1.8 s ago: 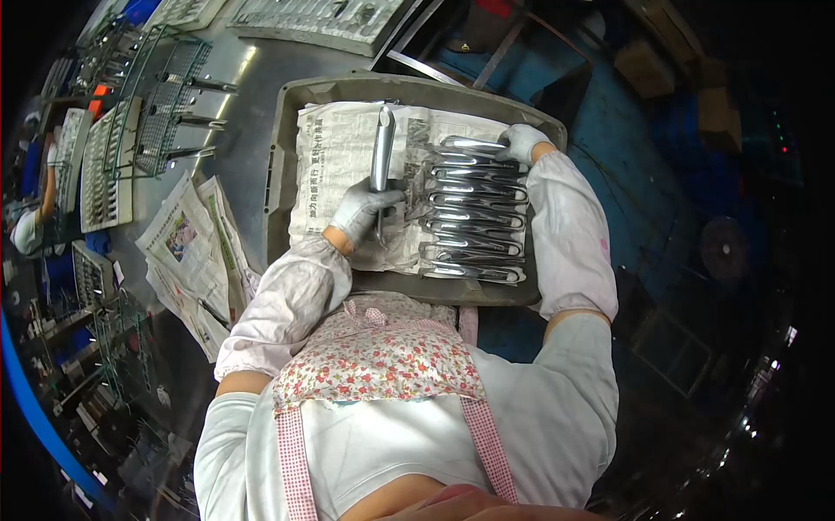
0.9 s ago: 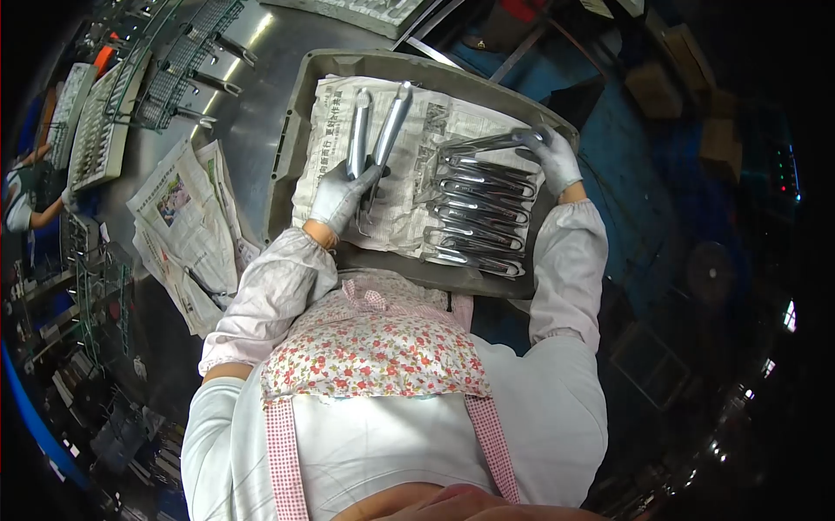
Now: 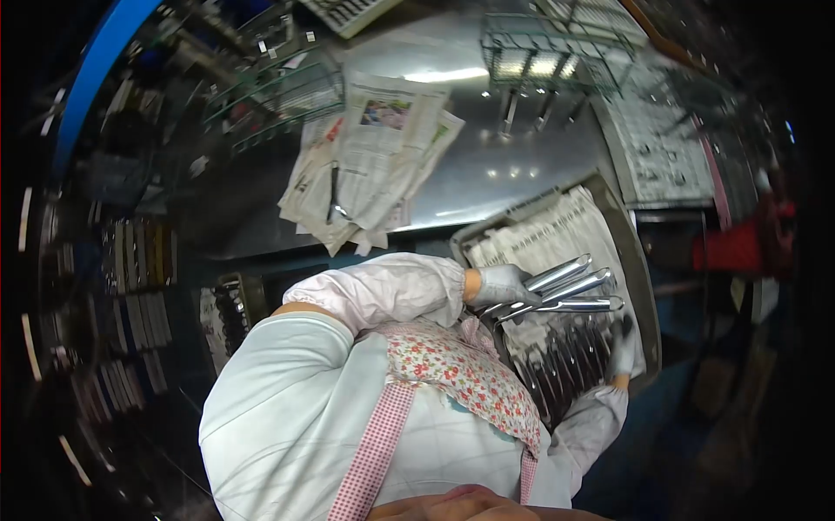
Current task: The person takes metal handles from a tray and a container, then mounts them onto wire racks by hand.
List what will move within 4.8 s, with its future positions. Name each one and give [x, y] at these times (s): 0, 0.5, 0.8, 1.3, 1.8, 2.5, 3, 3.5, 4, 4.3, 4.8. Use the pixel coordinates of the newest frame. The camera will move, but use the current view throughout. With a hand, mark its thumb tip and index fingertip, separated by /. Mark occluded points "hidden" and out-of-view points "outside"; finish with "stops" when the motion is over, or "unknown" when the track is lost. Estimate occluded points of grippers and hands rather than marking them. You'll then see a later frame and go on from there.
bunch of chrome handles: [564, 288] [273, 188] [254, 185] [265, 186] [259, 106] [320, 74] hidden hidden hidden hidden hidden
chrome handle: [604, 344] [603, 340] [610, 246] [343, 133] [389, 135] [380, 145] [381, 149] hidden hidden hidden hidden
bunch of chrome handles: hidden hidden hidden hidden hidden hidden hidden hidden [587, 348] [603, 354] [605, 275]
left hand: [542, 301]/[534, 298] [290, 205]/[295, 208] [267, 201]/[275, 207] [272, 199]/[277, 202] [254, 121]/[258, 124] [310, 89]/[321, 79] [321, 71]/[326, 67] [295, 179]/[297, 186] [547, 254]/[547, 256] [586, 340]/[604, 329] [598, 301]/[585, 296]
right hand: [614, 332]/[624, 321] [609, 360]/[618, 356] [607, 278]/[613, 266] [357, 147]/[364, 142] [387, 149]/[400, 153] [380, 158]/[390, 160] [382, 166]/[398, 165] [586, 306]/[596, 310] [594, 368]/[606, 376] [614, 375]/[618, 375] [581, 375]/[596, 365]

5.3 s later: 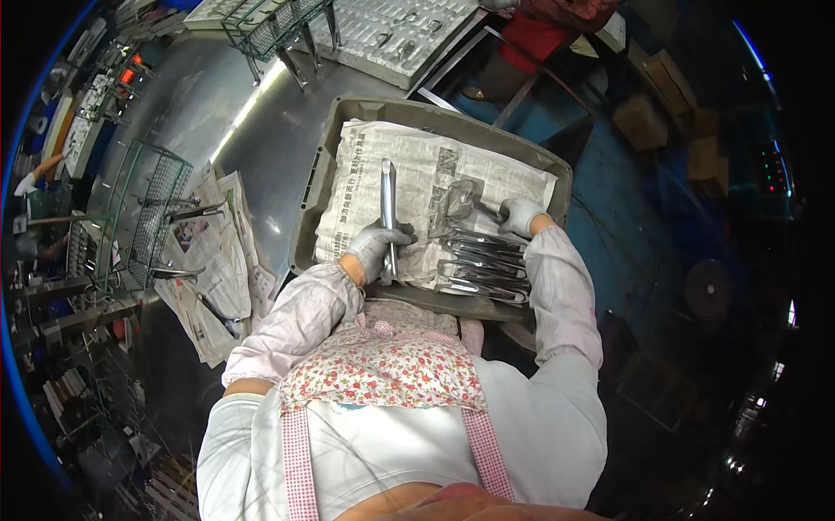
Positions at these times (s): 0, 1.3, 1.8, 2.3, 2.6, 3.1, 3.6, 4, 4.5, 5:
bunch of chrome handles: [389, 208] [393, 188] [439, 231] [309, 249] [293, 273] [319, 270] [273, 264] [217, 324] [189, 396] [163, 383]
chrome handle: hidden hidden hidden [474, 257] [476, 256] [477, 228] [421, 224] [353, 234] [189, 334] [150, 329]
left hand: [407, 239]/[407, 227] [394, 217]/[402, 220] [431, 254]/[425, 259] [297, 258]/[314, 257] [282, 302]/[307, 296] [299, 296]/[317, 291] [262, 289]/[281, 284] [223, 346]/[234, 337] [199, 401]/[202, 389] [174, 388]/[178, 379]
right hand: [497, 231]/[503, 216] [505, 218]/[512, 203] [480, 226]/[479, 208] [493, 279]/[503, 253] [493, 278]/[501, 256] [488, 251]/[497, 236] [428, 249]/[440, 236] [368, 252]/[372, 237] [203, 335]/[202, 323] [159, 331]/[160, 323]

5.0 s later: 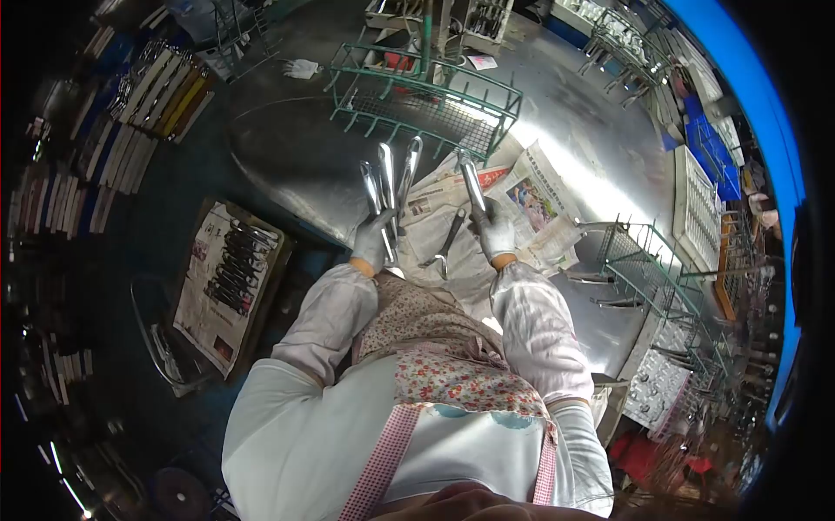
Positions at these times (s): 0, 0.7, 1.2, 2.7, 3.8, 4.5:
bunch of chrome handles: [389, 185] [367, 170] hidden hidden hidden hidden
chrome handle: [472, 185] [505, 207] [511, 221] hidden hidden hidden
bunch of chrome handles: hidden hidden hidden [504, 476] [559, 485] [590, 432]
left hand: [389, 212]/[395, 213] [369, 187]/[370, 189] [365, 88]/[372, 76] [526, 475]/[533, 481] [536, 492]/[539, 489] [565, 446]/[568, 439]
right hand: [475, 208]/[478, 203] [510, 216]/[497, 222] [517, 228]/[501, 239] [501, 503]/[500, 501] [507, 510]/[511, 506] [490, 501]/[491, 509]

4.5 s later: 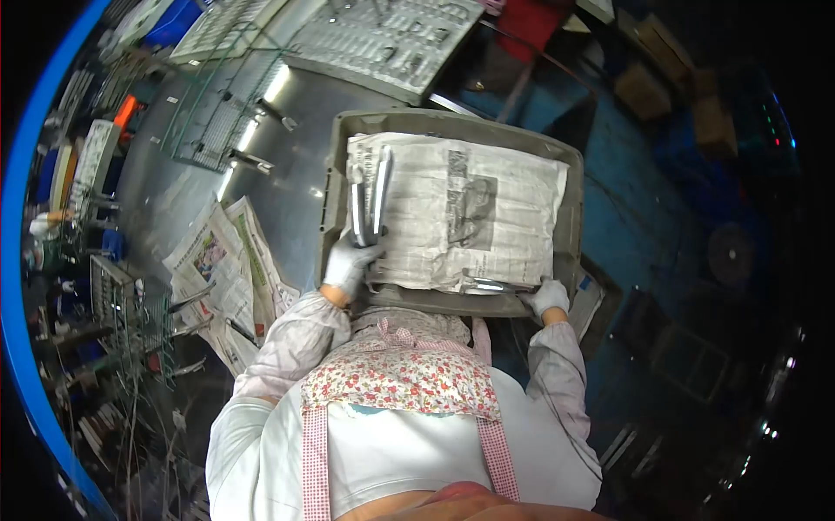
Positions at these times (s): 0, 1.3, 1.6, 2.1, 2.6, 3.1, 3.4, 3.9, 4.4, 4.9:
bunch of chrome handles: [369, 202] [143, 369] [138, 309] hidden hidden hidden hidden hidden hidden hidden
chrome handle: [502, 285] [282, 199] hidden hidden hidden hidden hidden hidden hidden hidden
chrome handle: hidden hidden hidden [168, 317] [166, 316] [246, 304] [252, 278] [243, 282] [244, 292] [235, 320]
newspaper liner sheet: [457, 212] [457, 212] [457, 212] [457, 212] [457, 212] [457, 212] [457, 212] [444, 208] [459, 205] [323, 164]
left hand: [382, 247]/[381, 235] [163, 382]/[161, 383] [142, 333]/[141, 326] [159, 299]/[155, 285] [164, 289]/[164, 279] [238, 376]/[242, 368] [262, 307]/[262, 292] [262, 290]/[270, 298] [262, 303]/[268, 309] [249, 331]/[252, 335]
right hand: [521, 295]/[544, 284] [295, 210]/[290, 187] [192, 312]/[180, 312] [181, 336]/[176, 326] [179, 333]/[173, 326] [230, 291]/[243, 287] [233, 269]/[242, 261] [398, 267]/[399, 213] [421, 222]/[423, 216] [266, 195]/[273, 187]

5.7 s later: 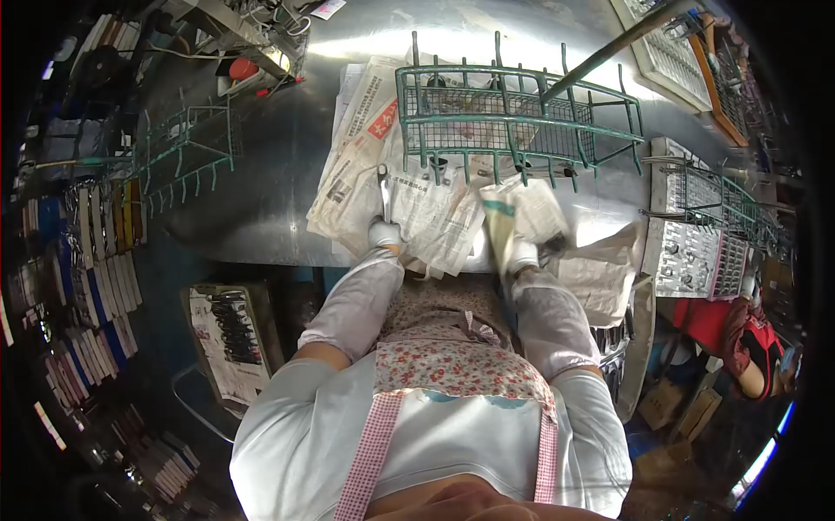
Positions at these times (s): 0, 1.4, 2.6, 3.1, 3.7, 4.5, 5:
chrome handle: [385, 195] [315, 335] [272, 193] hidden hidden hidden hidden
newspaper liner sheet: [548, 247] [343, 222] [373, 192] [388, 183] stops
bunch of chrome handles: hidden hidden hidden hidden [608, 367] [599, 336] [603, 344]
left hand: [393, 218]/[384, 219] [319, 344]/[318, 327] [268, 197]/[291, 200] [414, 211]/[416, 208] [597, 396]/[608, 369] [578, 364]/[574, 342] [581, 371]/[592, 351]
right hand: [511, 242]/[513, 240] [313, 269]/[307, 266] [408, 223]/[398, 201] [582, 335]/[595, 329] [591, 372]/[594, 375] [639, 332]/[636, 331] [666, 369]/[664, 362]

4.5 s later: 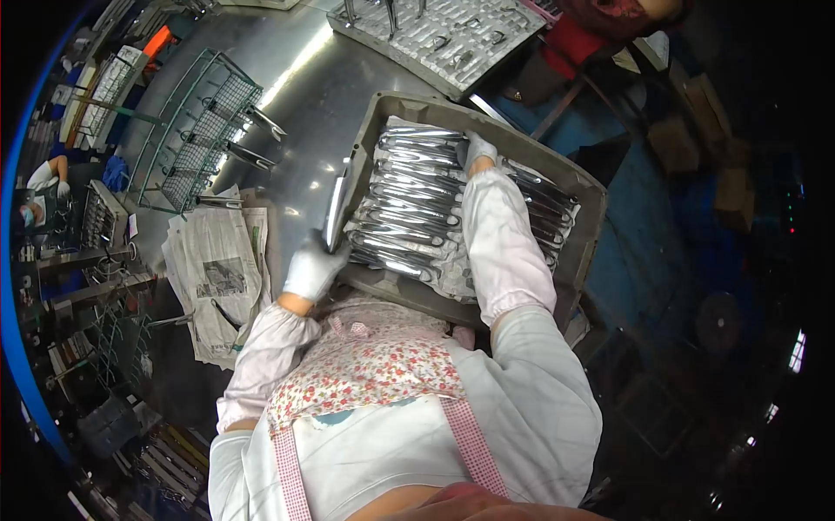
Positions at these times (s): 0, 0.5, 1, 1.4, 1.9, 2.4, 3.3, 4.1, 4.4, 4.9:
bunch of chrome handles: [337, 208] [285, 225] [329, 226] [288, 236] [314, 230] [300, 237] [176, 383] [157, 356] [132, 301] hidden
chrome handle: hidden hidden [396, 153] [417, 141] [420, 144] [418, 140] [293, 178] [181, 299] [188, 299] [201, 291]
left hand: [347, 248]/[323, 239] [303, 263]/[288, 240] [335, 270]/[326, 249] [298, 269]/[301, 261] [318, 264]/[331, 259] [309, 269]/[322, 266] [190, 382]/[197, 378] [166, 353]/[161, 356] [137, 313]/[132, 305] [174, 312]/[178, 309]
right hand: [467, 130]/[468, 133] [482, 117]/[478, 116] [409, 163]/[412, 151] [446, 147]/[445, 137] [449, 157]/[450, 143] [445, 150]/[448, 138] [308, 202]/[311, 179] [186, 312]/[188, 298] [193, 312]/[197, 299] [209, 286]/[204, 266]

